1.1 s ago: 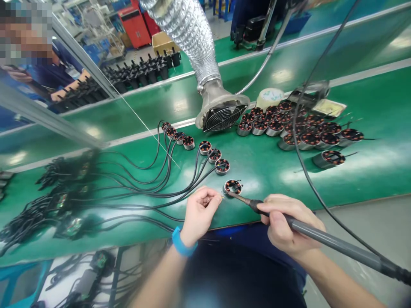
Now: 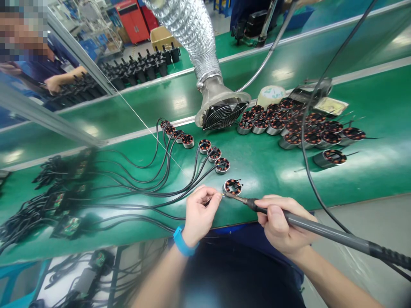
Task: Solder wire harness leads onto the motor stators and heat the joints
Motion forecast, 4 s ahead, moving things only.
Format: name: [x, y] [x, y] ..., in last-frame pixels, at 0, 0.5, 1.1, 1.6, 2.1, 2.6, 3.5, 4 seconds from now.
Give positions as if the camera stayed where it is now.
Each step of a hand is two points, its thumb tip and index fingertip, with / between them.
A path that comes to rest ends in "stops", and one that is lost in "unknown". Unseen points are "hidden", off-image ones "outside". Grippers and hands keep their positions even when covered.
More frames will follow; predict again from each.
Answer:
soldering iron: [298, 222] [300, 223] [292, 228] [305, 230] [274, 203] [261, 199] [253, 200] [251, 201]
black wire harness: [138, 217] [138, 217] [138, 217] [138, 217] [139, 217] [141, 216] [147, 220] [146, 219]
left hand: [221, 193]/[220, 201] [221, 193]/[220, 201] [220, 194]/[220, 201] [220, 193]/[220, 201] [220, 193]/[220, 201] [220, 194]/[223, 200] [225, 191]/[231, 190] [226, 190]/[228, 196]
right hand: [267, 204]/[255, 203] [269, 207]/[258, 206] [262, 210]/[251, 208] [279, 211]/[266, 205] [252, 195]/[260, 184] [238, 196]/[247, 177] [237, 191]/[235, 180] [238, 195]/[234, 183]

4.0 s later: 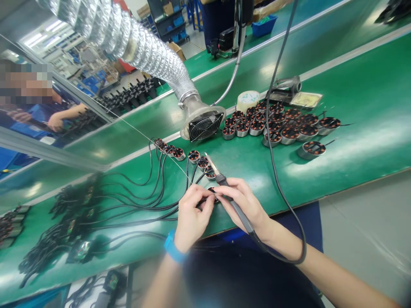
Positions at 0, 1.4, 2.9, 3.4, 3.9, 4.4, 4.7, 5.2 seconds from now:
soldering iron: [234, 204] [275, 211] [232, 200] [228, 197] [226, 198] [275, 207] [270, 209] [270, 206]
right hand: [224, 199]/[215, 189] [249, 199]/[242, 201] [221, 194]/[210, 185] [220, 197]/[207, 188] [218, 197]/[205, 189] [251, 194]/[240, 196] stops

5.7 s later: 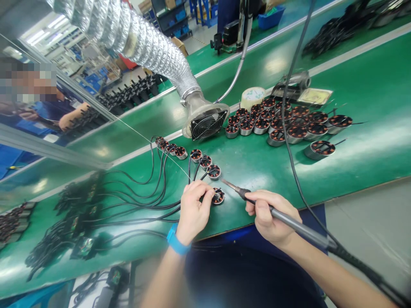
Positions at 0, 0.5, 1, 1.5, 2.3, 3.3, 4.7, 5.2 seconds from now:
soldering iron: [251, 204] [233, 201] [241, 197] [245, 200] [244, 199] [245, 200] hidden [246, 200]
motor stator with copper windings: [217, 197] [218, 197] [229, 196] [232, 196] [232, 196] [233, 195] [227, 195] [231, 194]
black wire harness: [143, 231] [143, 232] [144, 233] [140, 237] [136, 238] [138, 236] [130, 239] [139, 236]
left hand: [212, 190]/[214, 200] [212, 189]/[214, 200] [212, 194]/[214, 203] [229, 192]/[225, 198] [234, 200]/[221, 202] [234, 199]/[222, 201] [222, 195]/[218, 198] [223, 198]/[222, 201]

